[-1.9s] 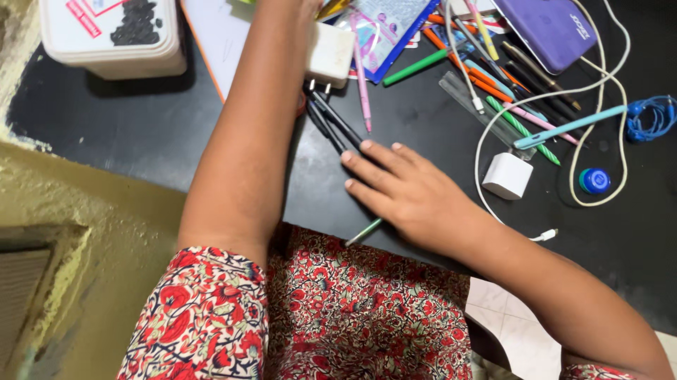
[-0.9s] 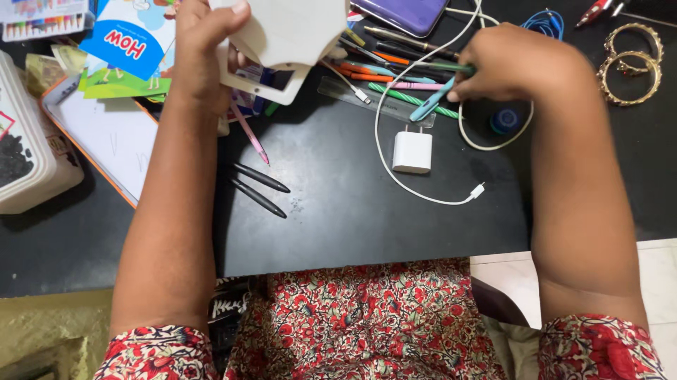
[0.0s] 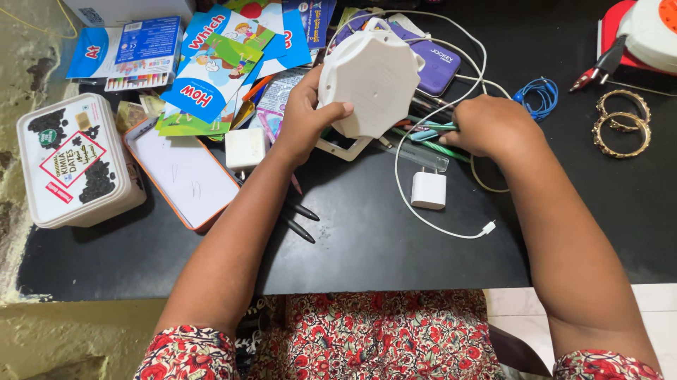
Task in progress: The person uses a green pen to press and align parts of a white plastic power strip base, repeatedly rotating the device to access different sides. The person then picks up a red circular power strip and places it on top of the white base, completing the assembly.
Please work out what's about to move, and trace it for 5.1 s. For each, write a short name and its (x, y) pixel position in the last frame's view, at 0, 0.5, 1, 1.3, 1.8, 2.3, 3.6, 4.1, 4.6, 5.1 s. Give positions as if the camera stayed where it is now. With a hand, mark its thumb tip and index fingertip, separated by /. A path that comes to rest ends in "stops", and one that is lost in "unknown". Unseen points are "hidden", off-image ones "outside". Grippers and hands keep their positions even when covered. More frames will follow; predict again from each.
white plastic power strip reel: (368, 84) (372, 84) (376, 85) (373, 87) (379, 83) (366, 116) (375, 117) (373, 114) (370, 93) (360, 52)
dark green pen-like tool: (442, 127) (454, 121) (443, 126) (443, 124) (500, 50) (356, 67) (367, 59) (342, 80) (335, 112) (387, 42)
left hand: (348, 107)/(347, 66) (348, 106)/(350, 66) (358, 112)/(351, 58) (355, 106)/(344, 49) (360, 100)/(342, 46) (370, 110)/(368, 72) (343, 94)/(362, 70) (326, 59)/(359, 74) (334, 63)/(361, 73) (321, 67)/(330, 60)
right hand: (446, 144)/(471, 137) (458, 139)/(470, 129) (474, 145)/(474, 137) (471, 136)/(470, 131) (480, 66)/(485, 63) (352, 84)/(350, 71) (362, 73)/(357, 63) (359, 89)/(347, 73) (361, 120)/(328, 104) (425, 70)/(385, 9)

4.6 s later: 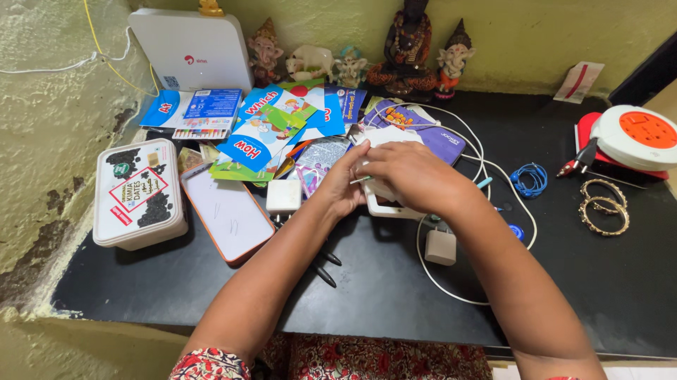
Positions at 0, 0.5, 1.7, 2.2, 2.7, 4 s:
white plastic power strip reel: (391, 169) (383, 139) (361, 115) (362, 118) (364, 117) (357, 118)
dark green pen-like tool: (365, 179) (412, 136) (377, 158) stops
left hand: (364, 145)/(382, 154) (353, 147)/(359, 142) (349, 148)/(344, 129) (351, 150)/(345, 131) (351, 149)/(344, 131) (346, 149)/(336, 132)
right hand: (385, 188)/(360, 173) (438, 157)/(412, 115) (396, 165)/(399, 163) (396, 165)/(398, 161) (399, 165)/(401, 163) (394, 163)/(383, 148)

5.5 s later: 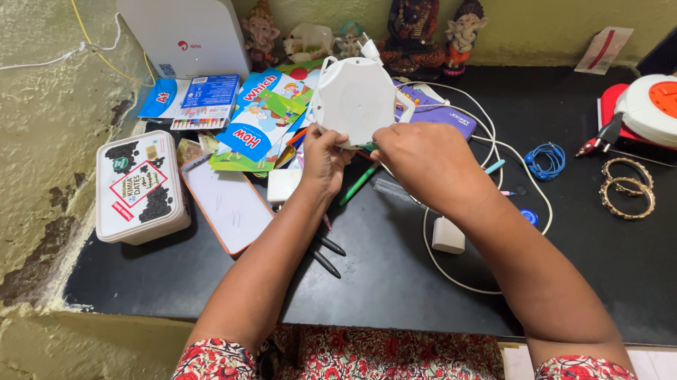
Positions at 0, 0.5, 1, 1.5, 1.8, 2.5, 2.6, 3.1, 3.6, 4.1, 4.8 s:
dark green pen-like tool: (367, 147) (374, 146) (381, 133) (368, 141) (368, 140) (364, 142) (365, 142) (365, 142) (368, 148) stops
right hand: (373, 159)/(391, 153) (371, 152)/(401, 149) (376, 127)/(389, 118) (380, 144)/(384, 135) (373, 142)/(382, 136) (373, 143)/(382, 137) (373, 143)/(383, 136) (372, 146)/(382, 138) (394, 153)/(381, 142) (374, 160)/(392, 150) (370, 159)/(394, 152)

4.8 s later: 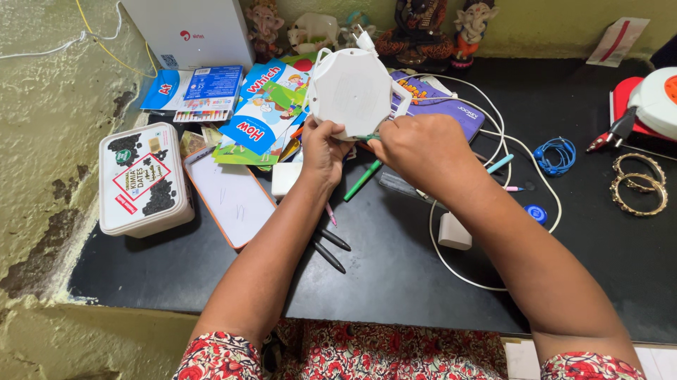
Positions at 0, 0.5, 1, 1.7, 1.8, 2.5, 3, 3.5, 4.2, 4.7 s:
white plastic power strip reel: (350, 93) (347, 89) (347, 94) (347, 97) (347, 98) (344, 93) (336, 88) (338, 91) stops
dark green pen-like tool: (370, 137) (361, 135) (363, 140) (364, 140) (364, 140) (366, 135) (362, 131) (359, 131) (357, 135) (357, 136)
right hand: (372, 148)/(397, 141) (379, 151)/(372, 137) (377, 147)/(385, 144) (367, 153)/(389, 147) (366, 153)/(389, 147) (368, 139)/(385, 129) (376, 138)/(368, 128) (377, 142)/(368, 134) (373, 155)/(367, 143) (373, 156)/(368, 146)

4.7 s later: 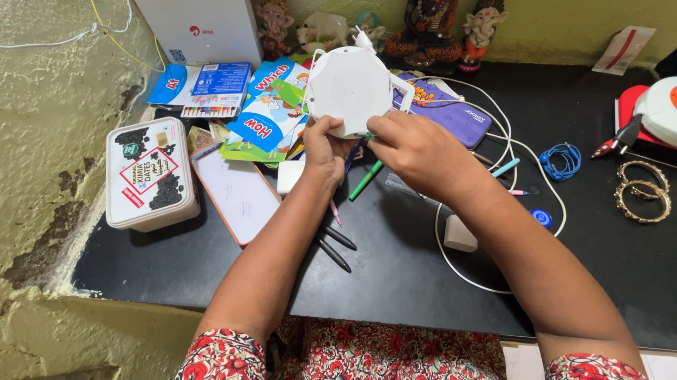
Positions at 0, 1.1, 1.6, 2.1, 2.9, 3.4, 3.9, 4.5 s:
white plastic power strip reel: (349, 91) (348, 97) (346, 97) (343, 96) (337, 95) (317, 81) (334, 89) (364, 109)
dark green pen-like tool: (366, 135) (367, 139) (366, 138) (364, 137) (362, 138) (359, 129) (437, 82) (445, 167)
left hand: (336, 120)/(330, 104) (338, 125)/(327, 110) (336, 124)/(325, 108) (331, 124)/(325, 107) (325, 123)/(326, 105) (313, 118)/(304, 99) (320, 120)/(309, 100) (337, 123)/(333, 100)
right hand: (381, 155)/(377, 145) (384, 156)/(386, 156) (383, 155)/(385, 153) (380, 154)/(382, 155) (375, 161)/(373, 159) (374, 135)/(374, 130) (457, 80)/(459, 82) (461, 168)/(466, 162)

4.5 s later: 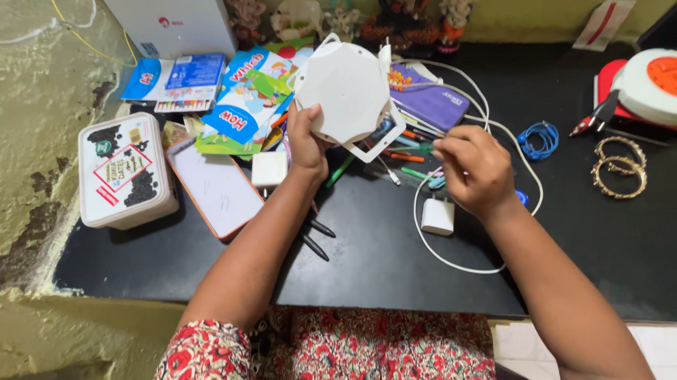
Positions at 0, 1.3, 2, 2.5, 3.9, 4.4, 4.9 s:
white plastic power strip reel: (343, 93) (354, 103) (355, 103) (357, 102) (361, 105) stops
dark green pen-like tool: (423, 149) (411, 155) (417, 158) (413, 163) (411, 158) (406, 158) (406, 163)
left hand: (315, 108)/(311, 84) (331, 112)/(327, 97) (334, 111)/(329, 89) stops
right hand: (440, 149)/(444, 142) (421, 161)/(419, 151) (429, 164)/(426, 153) (414, 171)/(433, 170) (421, 166)/(425, 158) (429, 172)/(418, 161) (420, 175)/(421, 166)

